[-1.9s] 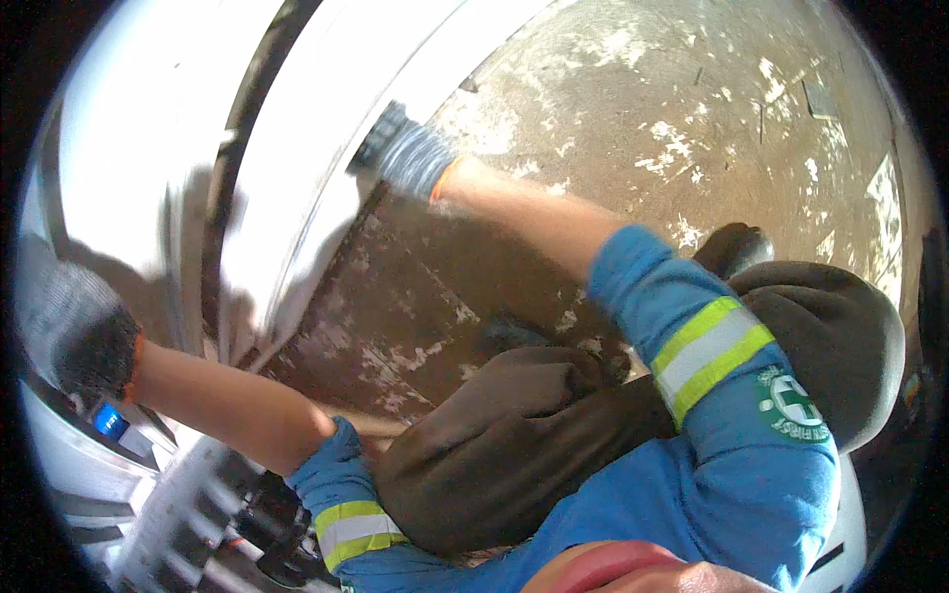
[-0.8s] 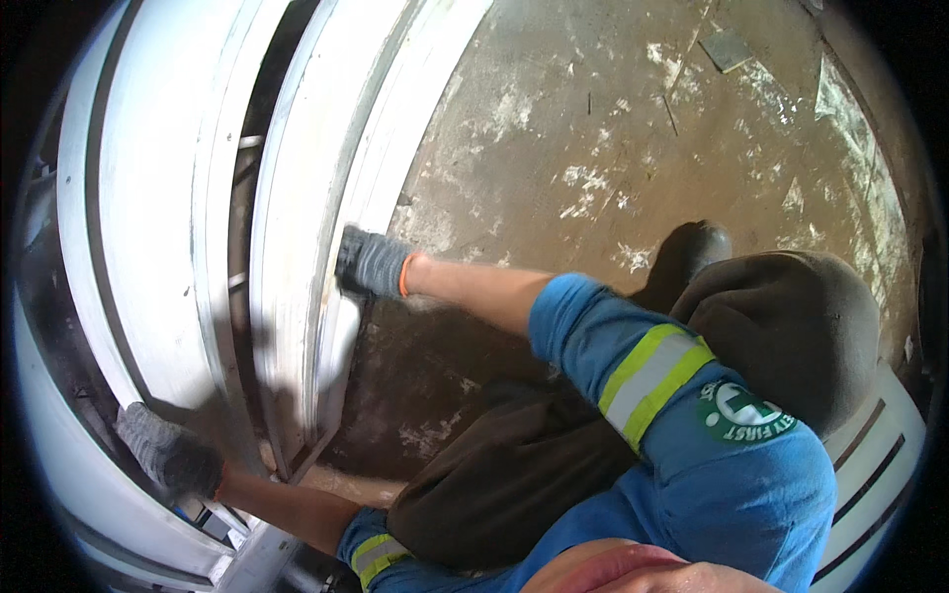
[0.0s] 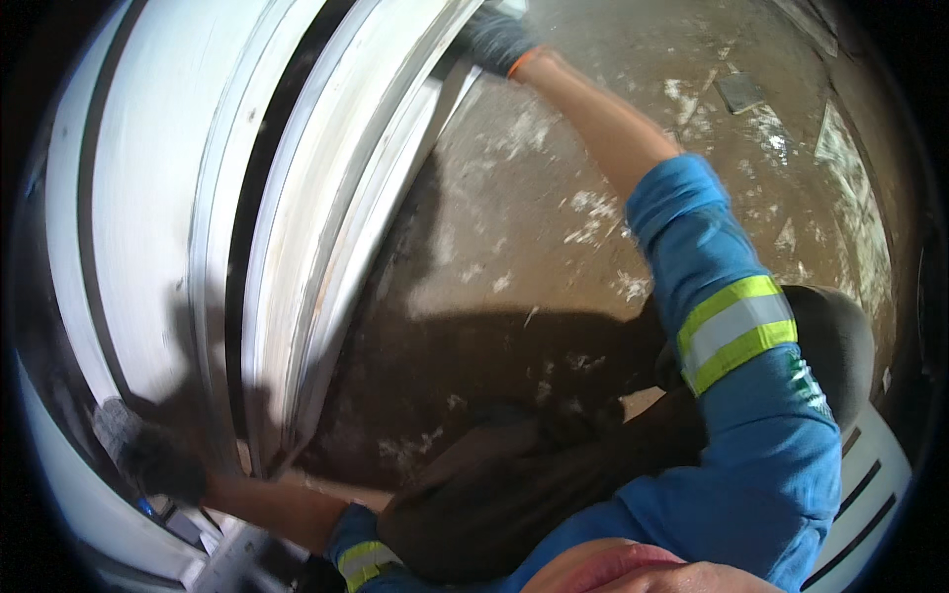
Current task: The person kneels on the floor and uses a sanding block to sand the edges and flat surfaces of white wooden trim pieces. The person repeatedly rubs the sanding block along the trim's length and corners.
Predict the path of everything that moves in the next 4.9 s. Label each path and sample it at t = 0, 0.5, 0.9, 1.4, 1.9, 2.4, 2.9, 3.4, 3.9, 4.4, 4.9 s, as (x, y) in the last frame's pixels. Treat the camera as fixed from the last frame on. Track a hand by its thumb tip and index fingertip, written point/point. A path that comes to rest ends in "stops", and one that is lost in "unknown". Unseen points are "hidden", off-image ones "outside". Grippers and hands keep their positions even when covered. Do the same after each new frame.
dark gray sanding block: (466, 40) (334, 300) (433, 95) (345, 281) (381, 194) (385, 173) (341, 294) (430, 101) (398, 149) (394, 161) (377, 198)
left hand: (127, 413)/(102, 403) (110, 393)/(91, 373) (103, 398)/(91, 377) (102, 395)/(89, 382) (101, 395)/(85, 382) (123, 407)/(105, 390) (114, 384)/(98, 373) (114, 409)/(96, 396) (110, 416)/(90, 405) stops
right hand: (461, 43)/(445, 24) (326, 306)/(307, 271) (454, 85)/(444, 77) (356, 276)/(341, 256) (392, 198)/(373, 180) (392, 173)/(372, 149) (334, 303)/(329, 272) (454, 103)/(430, 77) (419, 151)/(398, 127) (416, 152)/(399, 139) (397, 186)/(385, 167)

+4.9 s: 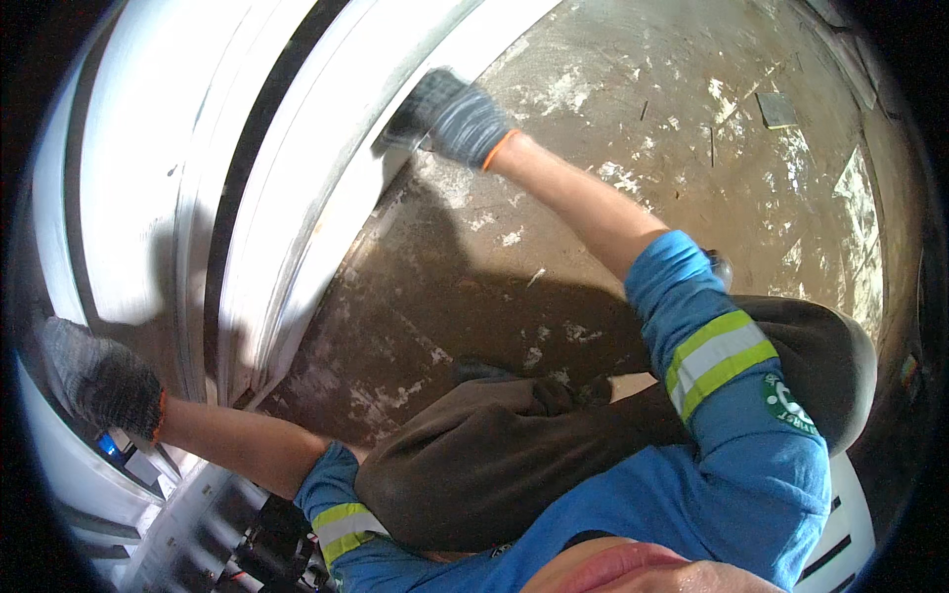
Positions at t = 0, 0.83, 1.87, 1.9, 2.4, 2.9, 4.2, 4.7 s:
dark gray sanding block: (400, 127) (387, 173) (494, 22) (479, 36) (323, 254) outside (418, 100) (388, 147)
left hand: (72, 339)/(55, 326) (78, 352)/(60, 338) (73, 352)/(61, 359) (73, 350)/(62, 359) (76, 346)/(60, 352) (97, 332)/(79, 334) (89, 342)/(69, 335) (99, 301)/(69, 285)
right hand: (425, 118)/(414, 98) (405, 166)/(378, 146) (506, 17)/(495, 5) outside (320, 265)/(308, 244) outside (430, 96)/(414, 67) (412, 135)/(379, 116)

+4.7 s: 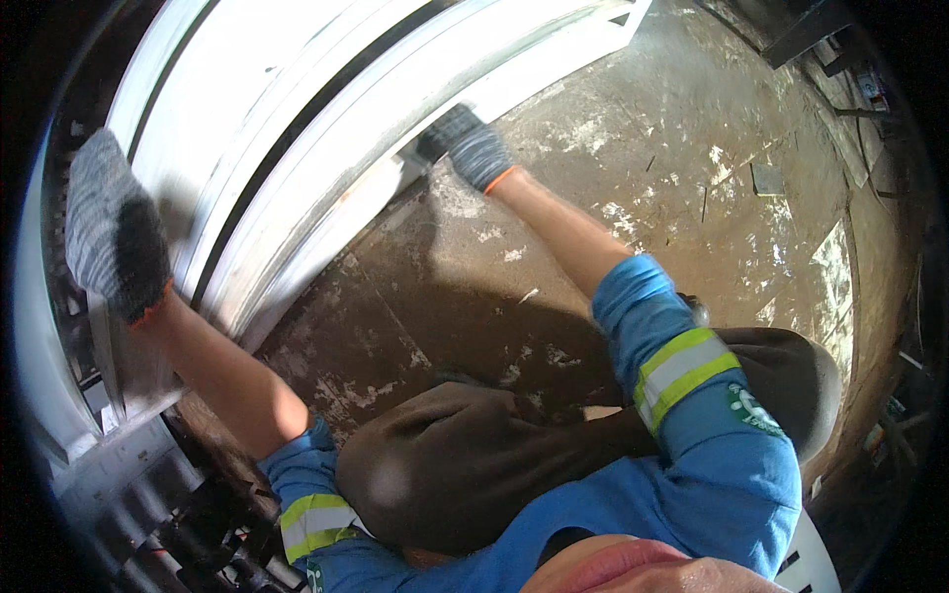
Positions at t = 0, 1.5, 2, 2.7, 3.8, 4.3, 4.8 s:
dark gray sanding block: (424, 147) (361, 197) (267, 316) (257, 331) (346, 389) (343, 375) (338, 398)
left hand: (122, 178)/(100, 147) (351, 195)/(339, 172) (284, 299)/(271, 290) (281, 311)/(267, 303) (359, 400)/(339, 384) (352, 381)/(336, 370) (342, 402)/(331, 392)
right hand: (448, 142)/(425, 117) (359, 142)/(378, 132) (391, 85)/(355, 57) (406, 75)/(389, 40) (620, 54)/(610, 27) (483, 119)/(471, 99) (346, 267)/(322, 248)

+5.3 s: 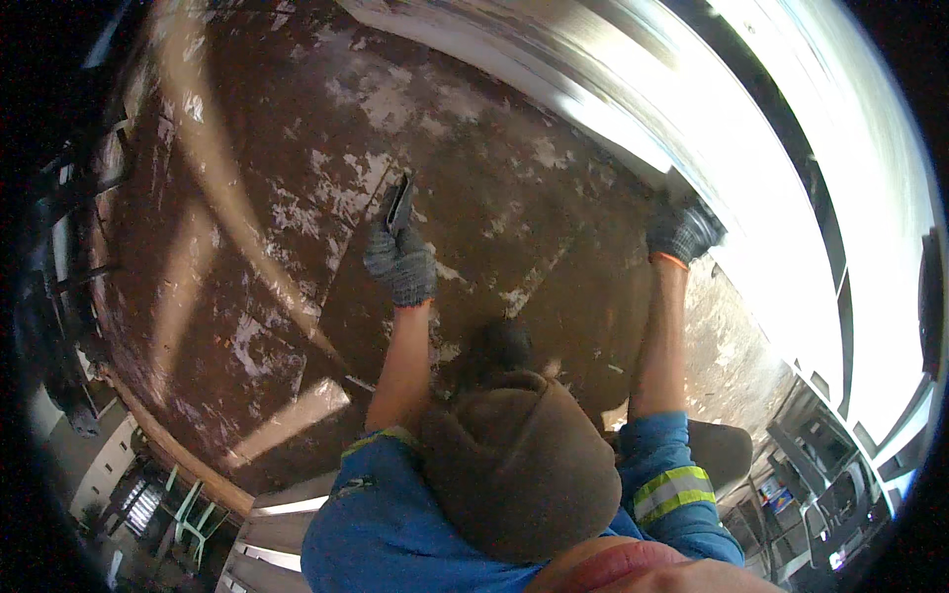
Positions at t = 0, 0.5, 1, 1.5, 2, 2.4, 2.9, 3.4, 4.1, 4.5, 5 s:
dark gray sanding block: (399, 205) (318, 214) (458, 43) (720, 246) (688, 210) (583, 135) (564, 97) (702, 220) (630, 130) (680, 195) (700, 219)
left hand: (383, 220)/(388, 192) (331, 221)/(324, 194) (422, 74)/(442, 38) (729, 228)/(741, 205) (684, 211)/(701, 201) (570, 148)/(607, 131) (545, 96)/(568, 77) (694, 207)/(707, 192) (645, 145)/(650, 118) (668, 184)/(685, 166) (685, 201)/(698, 182)
right hand: (663, 192)/(695, 181) (416, 61)/(416, 28) (493, 249)/(476, 230) (836, 330)/(848, 313) (841, 332)/(847, 322) (840, 338)/(846, 330) (841, 338)/(845, 333) (843, 334)/(843, 324) (843, 338)/(849, 333) (844, 326)/(849, 320) (842, 320)/(844, 312)

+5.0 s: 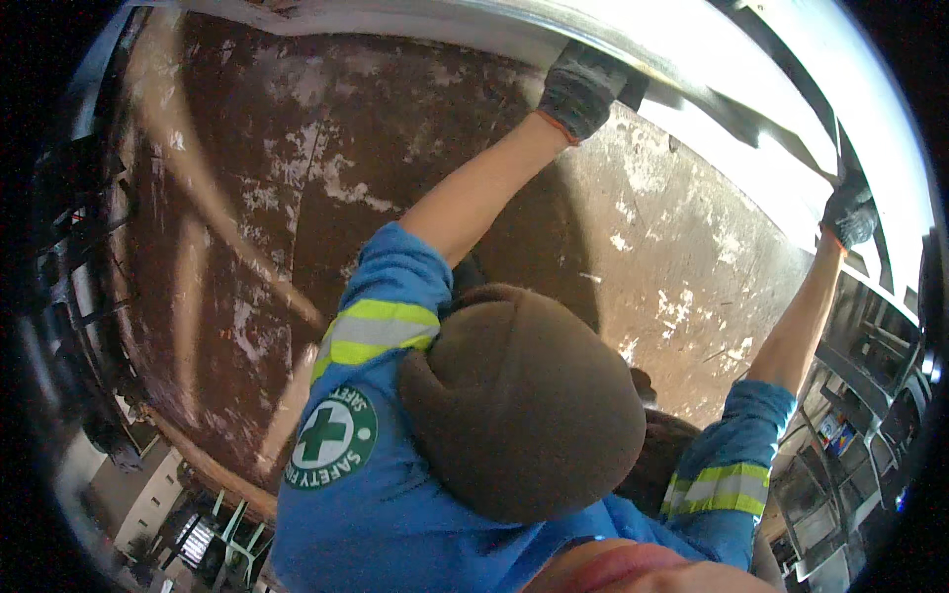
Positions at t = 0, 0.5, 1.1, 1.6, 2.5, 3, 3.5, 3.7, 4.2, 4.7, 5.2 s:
dark gray sanding block: (624, 85) (605, 67) (437, 16) (450, 8) (358, 11) (392, 10) (372, 5) (407, 8) (391, 9) (380, 6) (441, 3)
left hand: (598, 70)/(605, 49) (581, 53)/(591, 34) (479, 12)/outside (463, 12)/outside (344, 18)/(342, 4) (365, 13)/outside (361, 17)/(371, 1) (378, 11)/outside (366, 22)/(375, 1) (358, 17)/outside (398, 10)/outside
right hand: (849, 173)/(850, 167) (851, 182)/(853, 177) (853, 194)/(855, 185) (859, 204)/(861, 198) (862, 208)/(865, 208) (859, 199)/(860, 197) (859, 191)/(856, 186) (867, 213)/(866, 208) (862, 200)/(863, 201) (865, 200)/(864, 201) (868, 206)/(867, 206)

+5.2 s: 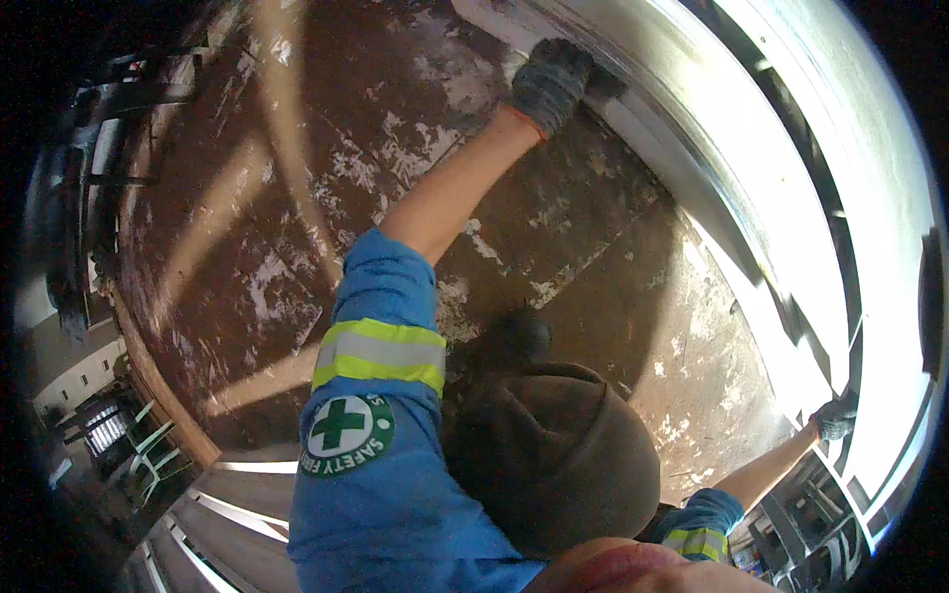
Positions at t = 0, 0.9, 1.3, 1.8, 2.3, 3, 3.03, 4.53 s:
dark gray sanding block: (601, 83) (561, 51) (619, 99) (682, 179) (534, 48) (636, 298) (613, 282) (677, 215)
left hand: (558, 66)/(569, 45) (539, 48)/(542, 35) (590, 71)/(596, 58) (696, 165)/(701, 137) (568, 68)/(568, 43) (618, 295)/(636, 283) (600, 282)/(617, 268) (666, 218)/(675, 210)
right hand: (851, 385)/(851, 383) (854, 382)/(854, 376) (852, 399)/(852, 391) (850, 382)/(849, 382) (845, 375)/(848, 369) (762, 358)/(786, 356) (760, 347)/(782, 344) (676, 239)/(694, 212)

